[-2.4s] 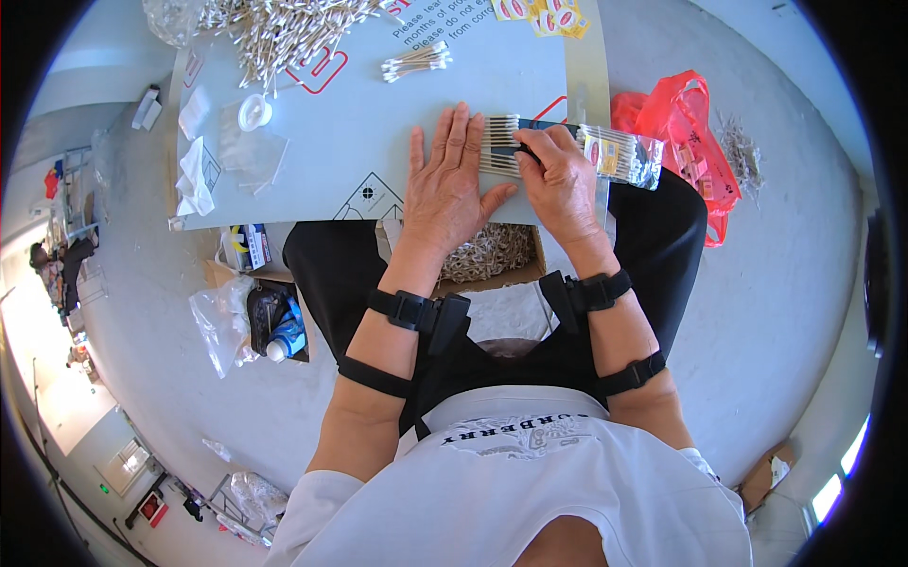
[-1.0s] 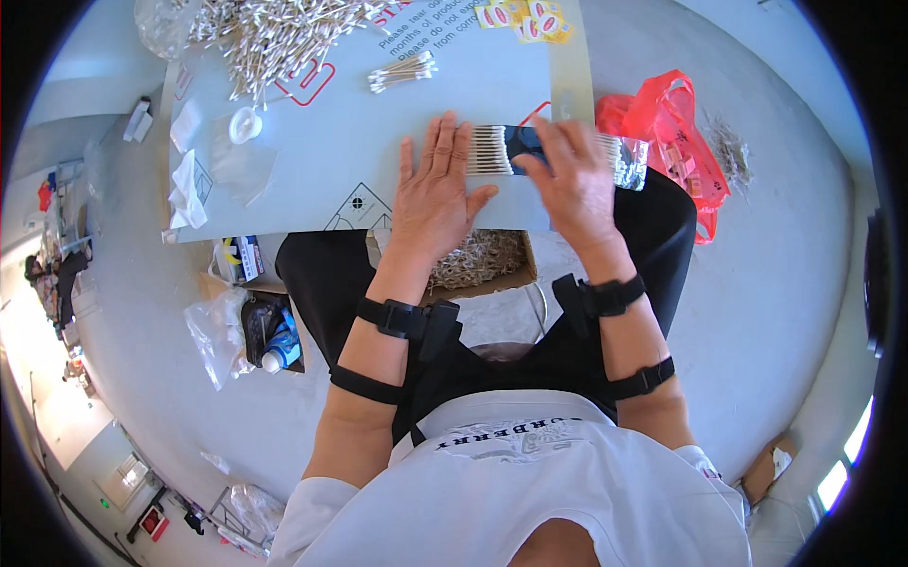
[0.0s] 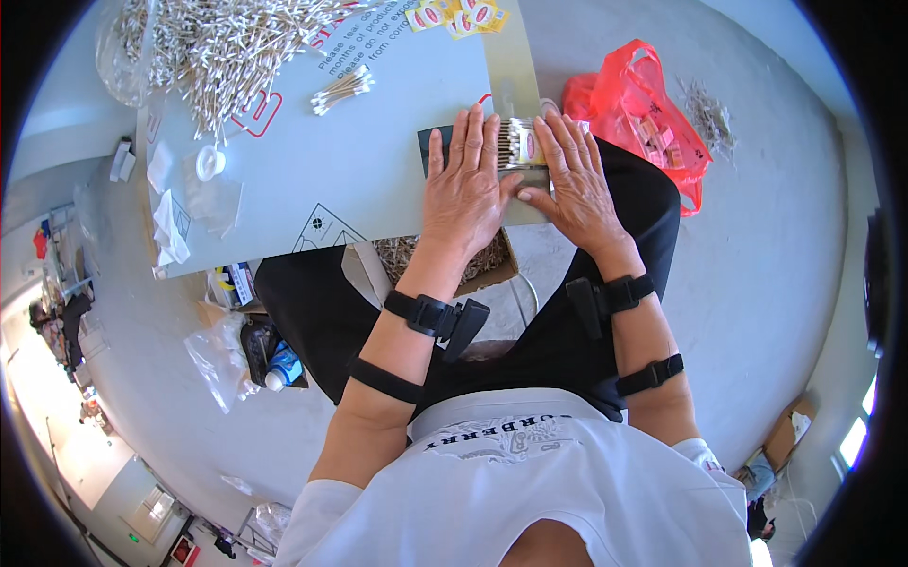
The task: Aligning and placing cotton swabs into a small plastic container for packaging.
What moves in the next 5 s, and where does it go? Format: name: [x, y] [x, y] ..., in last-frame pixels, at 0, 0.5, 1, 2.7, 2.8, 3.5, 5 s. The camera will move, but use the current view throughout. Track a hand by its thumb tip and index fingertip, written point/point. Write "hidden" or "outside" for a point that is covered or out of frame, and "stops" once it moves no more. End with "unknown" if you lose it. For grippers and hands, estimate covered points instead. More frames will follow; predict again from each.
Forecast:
row of cotton swabs: [499, 143] [491, 145] [532, 143] hidden hidden hidden hidden
bunch of cotton swabs: [342, 89] [342, 89] [342, 89] [398, 125] [398, 122] [418, 134] [402, 138]
left hand: [518, 177]/[491, 117] [480, 131]/[453, 89] [500, 114]/[495, 85] [438, 153]/[384, 112] [437, 148]/[382, 108] [443, 149]/[397, 107] [372, 124]/[372, 107]
right hand: [514, 192]/[540, 118] [581, 117]/[558, 124] [568, 114]/[550, 131] [459, 169]/[455, 161] [460, 167]/[456, 160] [465, 139]/[459, 126] [449, 92]/[439, 81]

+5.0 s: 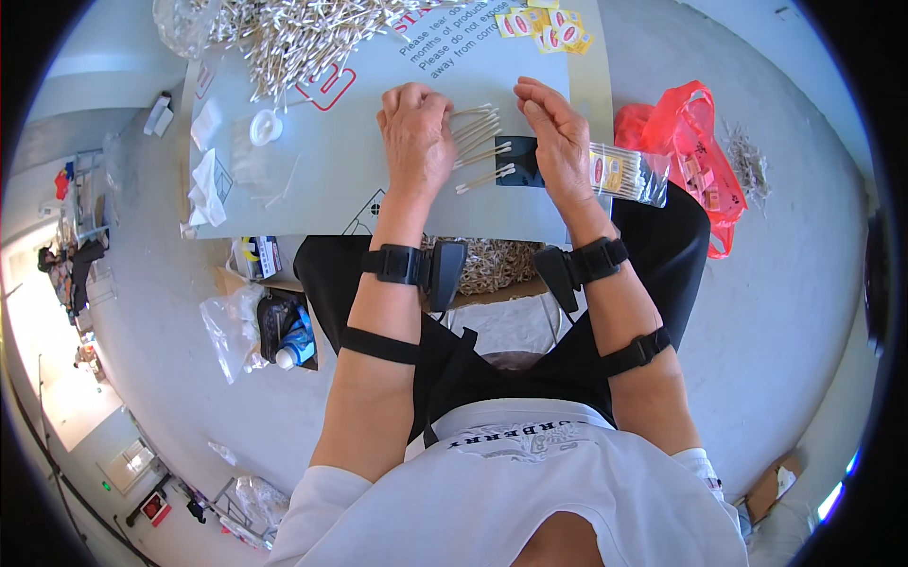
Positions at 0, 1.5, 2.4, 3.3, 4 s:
bunch of cotton swabs: [474, 139] [497, 157] [529, 162] stops
left hand: [444, 118]/[446, 102] [488, 140]/[458, 98] [527, 193]/[519, 127] unknown
right hand: [528, 103]/[518, 90] [568, 137]/[553, 111] [554, 184]/[553, 145] [545, 184]/[553, 157] [552, 185]/[556, 173]

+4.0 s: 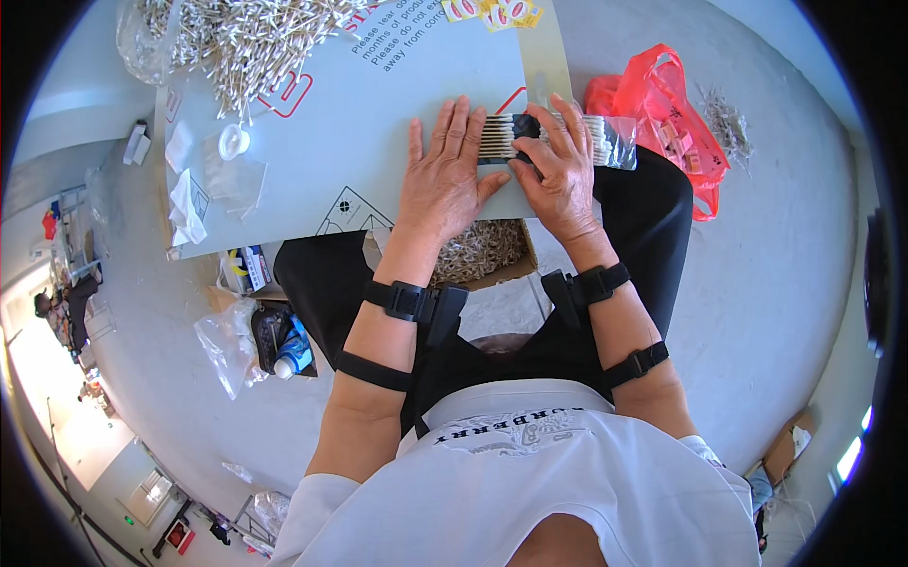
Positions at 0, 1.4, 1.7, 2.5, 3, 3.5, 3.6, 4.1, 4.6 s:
right hand: [518, 162]/[520, 150] [515, 162]/[514, 131] [515, 162]/[513, 132] [516, 160]/[517, 137] [516, 163]/[521, 155] [517, 164]/[517, 147] stops

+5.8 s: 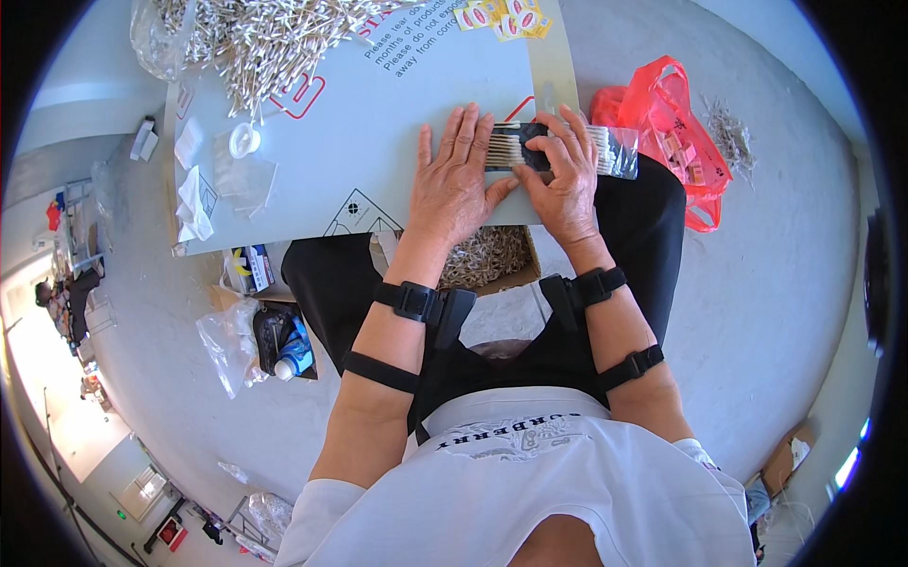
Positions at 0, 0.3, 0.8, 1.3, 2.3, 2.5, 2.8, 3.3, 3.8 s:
right hand: [524, 168]/[530, 151] [523, 169]/[527, 156] [523, 169]/[527, 157] [522, 168]/[525, 157] [524, 169]/[522, 150] [524, 168]/[522, 142] stops

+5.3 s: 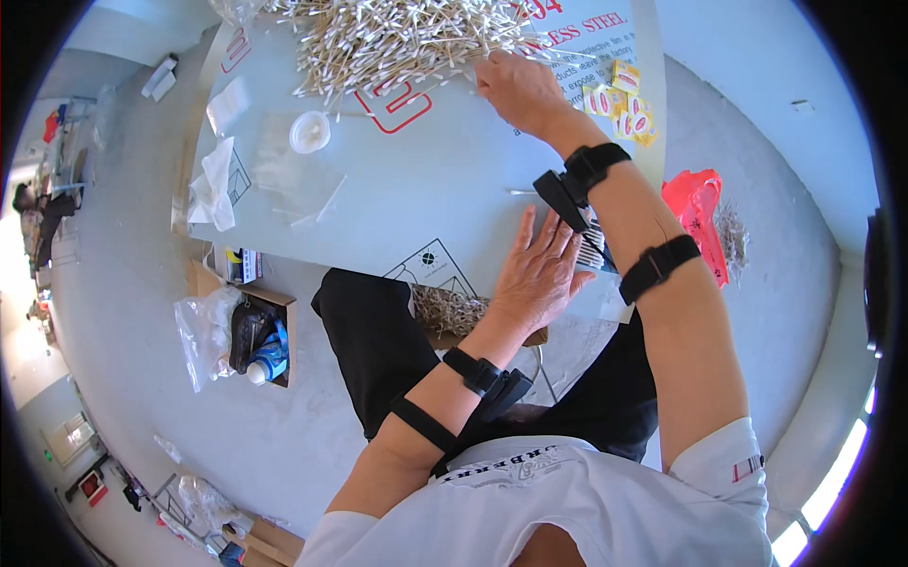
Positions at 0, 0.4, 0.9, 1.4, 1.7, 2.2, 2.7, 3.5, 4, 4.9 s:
clear plastic swab packet with yellow label: [653, 257] [653, 257] [653, 257] [653, 257] [653, 257] [653, 257] [653, 257] [653, 257] [634, 246] [633, 246]
bunch of cotton swabs: [586, 244] [582, 236] [577, 237] [574, 238] [575, 236] [567, 230] [567, 230] [570, 230] [581, 233] [601, 238]
single cotton swab: hidden [532, 171] [537, 188] [537, 188] [571, 193] hidden hidden hidden hidden hidden
left hand: [590, 275]/[578, 223] [585, 270]/[577, 206] [583, 267]/[570, 204] [548, 220]/[519, 169] [570, 185]/[574, 167] [331, 209]/[305, 213] [524, 154]/[512, 126] [565, 272]/[567, 207] unknown
right hand: [484, 85]/[486, 83] [541, 166]/[544, 163] [631, 164]/[645, 170] [613, 180]/[608, 163] [614, 209]/[612, 182] [605, 210]/[605, 186] [620, 210]/[611, 183] [574, 254]/[582, 217] [613, 259]/[640, 220] [608, 259]/[636, 222]

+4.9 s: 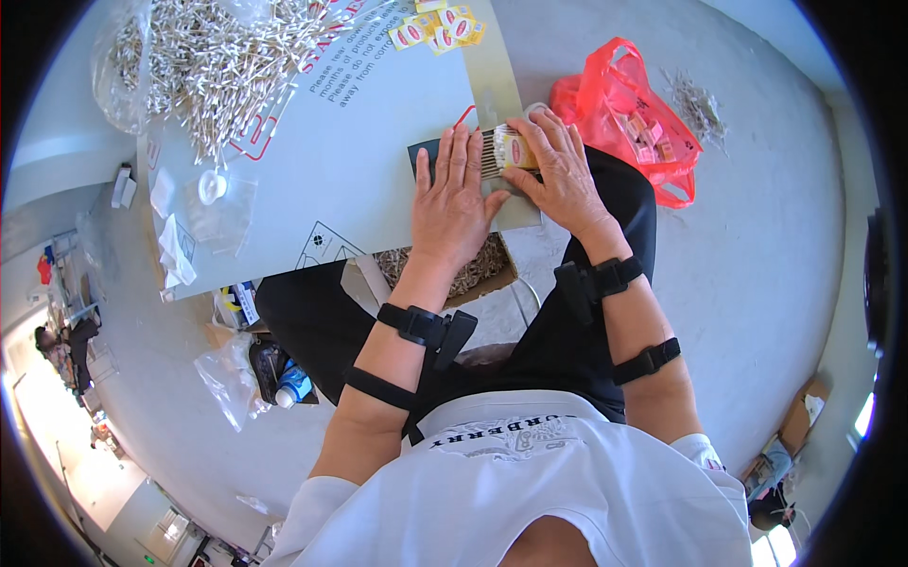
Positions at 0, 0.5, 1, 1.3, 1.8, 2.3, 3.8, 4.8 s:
clear plastic swab packet with yellow label: [528, 146] [526, 148] [525, 149] [529, 148] [525, 150] [528, 145] [550, 143] [551, 142]
bunch of cotton swabs: [485, 153] [485, 154] [484, 155] [477, 155] [503, 153] [517, 145] hidden hidden
right hand: [507, 170]/[516, 120] [508, 170]/[507, 123] [504, 169]/[504, 125] [557, 132]/[566, 112] [547, 124]/[531, 139] [517, 147]/[529, 138] [510, 145]/[524, 130] [532, 136]/[530, 132]

